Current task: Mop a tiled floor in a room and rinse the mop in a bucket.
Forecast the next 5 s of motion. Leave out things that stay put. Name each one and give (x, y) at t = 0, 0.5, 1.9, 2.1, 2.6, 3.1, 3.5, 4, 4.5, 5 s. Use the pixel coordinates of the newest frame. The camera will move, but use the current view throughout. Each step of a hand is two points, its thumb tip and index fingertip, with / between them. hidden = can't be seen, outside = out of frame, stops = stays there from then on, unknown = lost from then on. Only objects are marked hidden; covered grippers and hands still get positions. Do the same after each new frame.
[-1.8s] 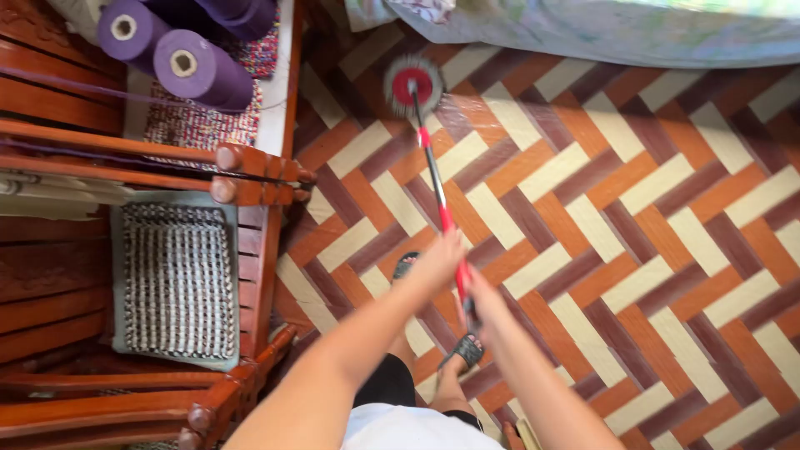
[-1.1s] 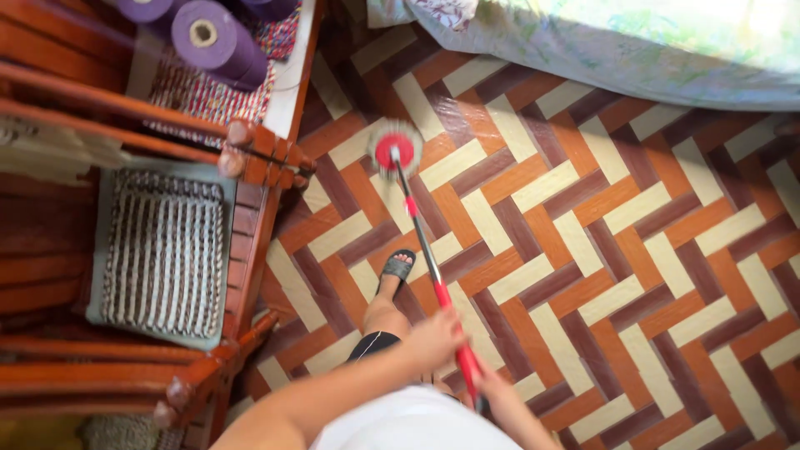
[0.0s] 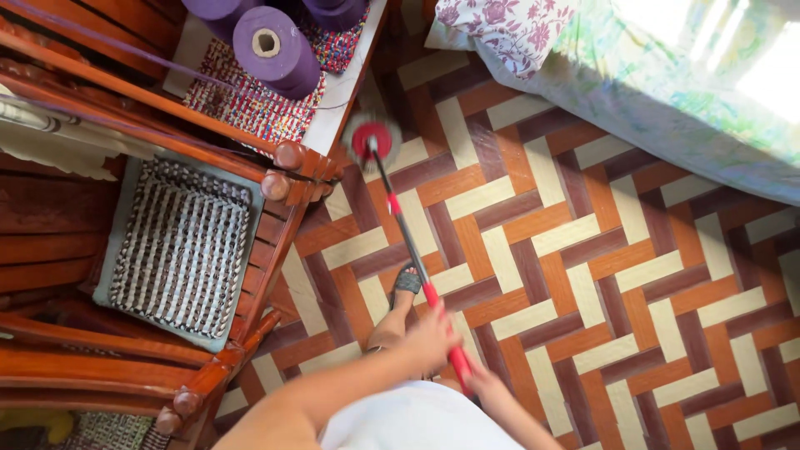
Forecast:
red-handled spin mop: (410, 245) (376, 193) (476, 374) (420, 332) (417, 363) (338, 324) (374, 394) (316, 361) (462, 401) outside
left hand: (444, 355)/(455, 342) (411, 265)/(420, 250) (531, 447)/(537, 431) (468, 360)/(473, 355) (480, 411)/(479, 408) (391, 352)/(392, 344) (436, 445)/(435, 441) (362, 375)/(358, 362) (492, 419)/(486, 406) outside
right hand: (465, 372)/(463, 349) (432, 283)/(431, 265) outside (514, 424)/(501, 405) outside/(514, 445) (420, 396)/(414, 373) outside (406, 429)/(399, 404) outside outside

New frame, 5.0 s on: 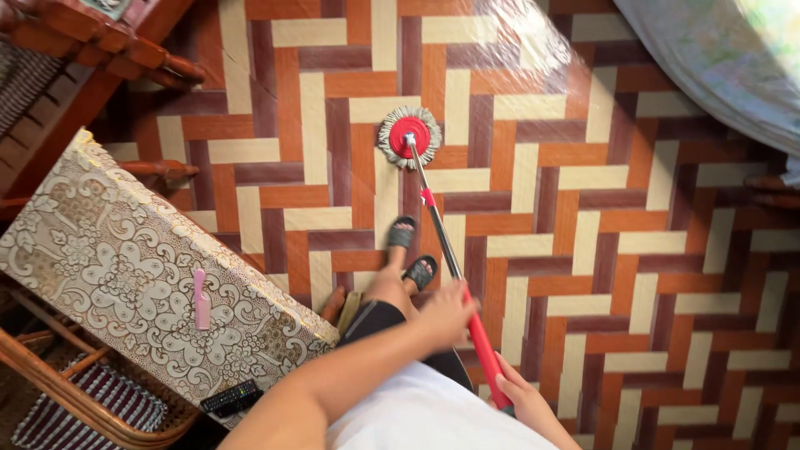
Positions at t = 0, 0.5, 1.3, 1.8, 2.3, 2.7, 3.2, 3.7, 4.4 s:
red-handled spin mop: (442, 238) (383, 72) (535, 295) (492, 120) (524, 223) (568, 346) (560, 293) (513, 343) (386, 202)
left hand: (467, 338)/(474, 306) (420, 148)/(422, 137) (578, 438)/(591, 412) (503, 198)/(502, 191) (528, 314)/(531, 303) outside/(600, 448) (561, 360)/(564, 353) (563, 413)/(559, 406) (435, 251)/(434, 244)
right hand: (498, 375)/(493, 353) (420, 161)/(417, 147) (582, 437)/(573, 412) (515, 205)/(508, 192) (554, 341)/(547, 323) outside (587, 401)/(581, 375) outside/(581, 429) (451, 271)/(444, 263)

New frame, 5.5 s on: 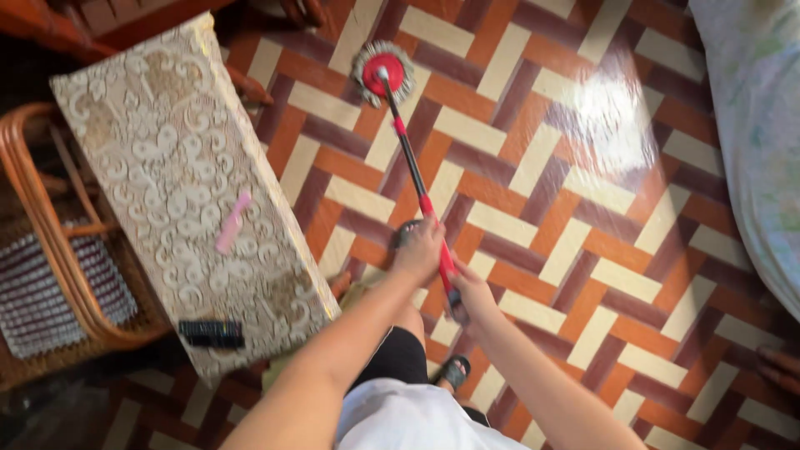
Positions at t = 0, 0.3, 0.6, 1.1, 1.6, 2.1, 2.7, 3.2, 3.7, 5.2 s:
red-handled spin mop: (412, 165) (387, 50) (420, 103) (503, 323) (471, 314) (345, 130) (341, 198) (272, 83) (365, 231) (377, 299)
left hand: (440, 242)/(439, 226) (407, 119)/(410, 103) (445, 177)/(446, 165) (528, 437)/(527, 405) (517, 415)/(508, 387) (396, 183)/(393, 179) (415, 301)/(405, 277) (336, 149)/(334, 141) (445, 317)/(442, 310) (471, 361)/(459, 337)
right hand: (451, 275)/(448, 255) (419, 144)/(420, 136) (455, 208)/(455, 193) outside/(538, 448) outside/(529, 418) (397, 205)/(390, 189) (411, 312)/(408, 283) (333, 156)/(330, 147) (450, 342)/(442, 316) (497, 359)/(483, 340)

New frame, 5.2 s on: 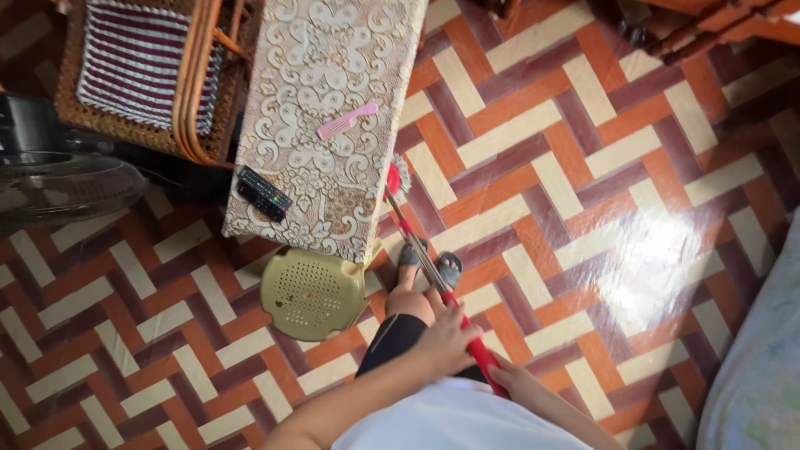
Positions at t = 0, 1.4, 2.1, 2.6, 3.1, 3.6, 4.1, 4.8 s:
red-handled spin mop: (424, 259) (426, 380) (418, 232) (420, 351) (467, 240) (421, 336) (401, 381) outside
left hand: (477, 355)/(477, 331) (431, 429)/(426, 412) (415, 300)/(422, 290) outside (441, 296)/(445, 283) (374, 413)/(390, 403) (367, 401)/(380, 398) outside
right hand: (490, 369)/(483, 348) outside (407, 316)/(409, 301) outside (421, 313)/(431, 299) (361, 445)/(376, 424) outside outside

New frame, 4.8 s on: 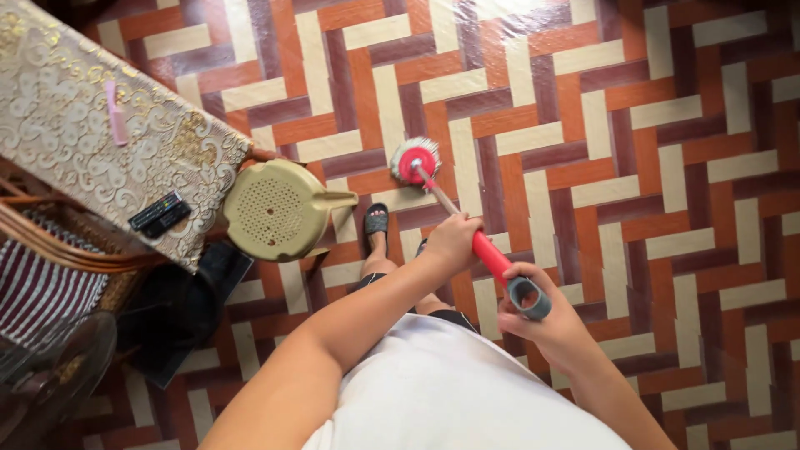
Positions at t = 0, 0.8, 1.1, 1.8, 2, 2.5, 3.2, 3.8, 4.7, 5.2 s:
red-handled spin mop: (448, 205) (400, 206) (375, 186) (365, 146) (374, 145) (385, 97) (313, 36) (311, 22) (393, 125) (359, 140)
beige plastic stool: (278, 210) (278, 210) (278, 210) (285, 208) (296, 198) (290, 104) (231, 55) (237, 62) stops
left hand: (490, 243)/(478, 235) (411, 217)/(406, 194) (350, 222)/(340, 210) (313, 221)/(314, 214) (321, 213)/(325, 201) (324, 135)/(313, 94) (262, 84)/(260, 51) (296, 113)/(303, 83) (440, 161)/(439, 149) (422, 158)/(414, 159)
right hand: (511, 309)/(504, 275) (384, 220)/(386, 207) (363, 191)/(368, 183) (345, 142)/(353, 143) (360, 142)/(365, 143) (374, 90)/(381, 91) (308, 41)/(314, 28) (315, 33)/(322, 28) (428, 152)/(437, 147) (402, 174)/(408, 165)

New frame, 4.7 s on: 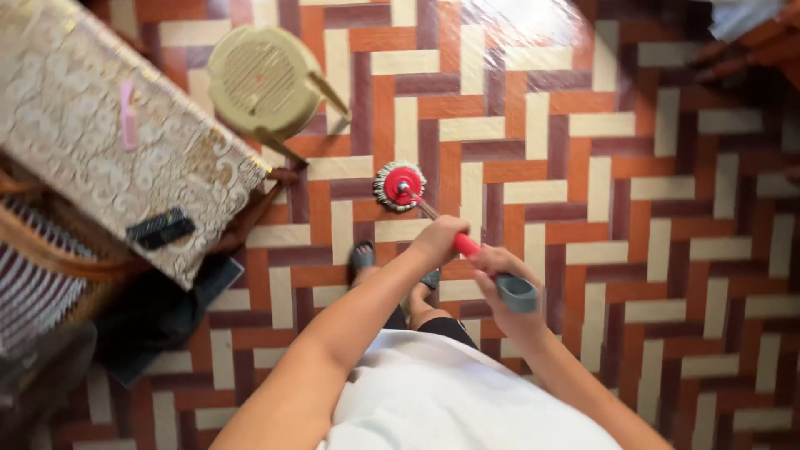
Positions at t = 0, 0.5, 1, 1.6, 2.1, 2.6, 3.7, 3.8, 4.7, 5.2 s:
red-handled spin mop: (432, 214) (395, 220) (262, 302) (287, 260) (320, 248) (309, 261) (536, 388) (519, 378) (439, 356) (392, 323)
left hand: (465, 240)/(466, 230) (448, 235)/(441, 234) (320, 296)/(312, 300) (339, 255)/(330, 251) (368, 255)/(363, 252) (353, 264)/(346, 265) (511, 399)/(510, 387) (497, 389)/(497, 378) (434, 373)/(431, 358) (387, 339)/(388, 329)
right hand: (475, 273)/(486, 273) (443, 283)/(454, 282) (300, 381)/(296, 378) (312, 362)/(311, 354) (350, 350)/(355, 344) (344, 357)/(350, 351) outside outside outside outside

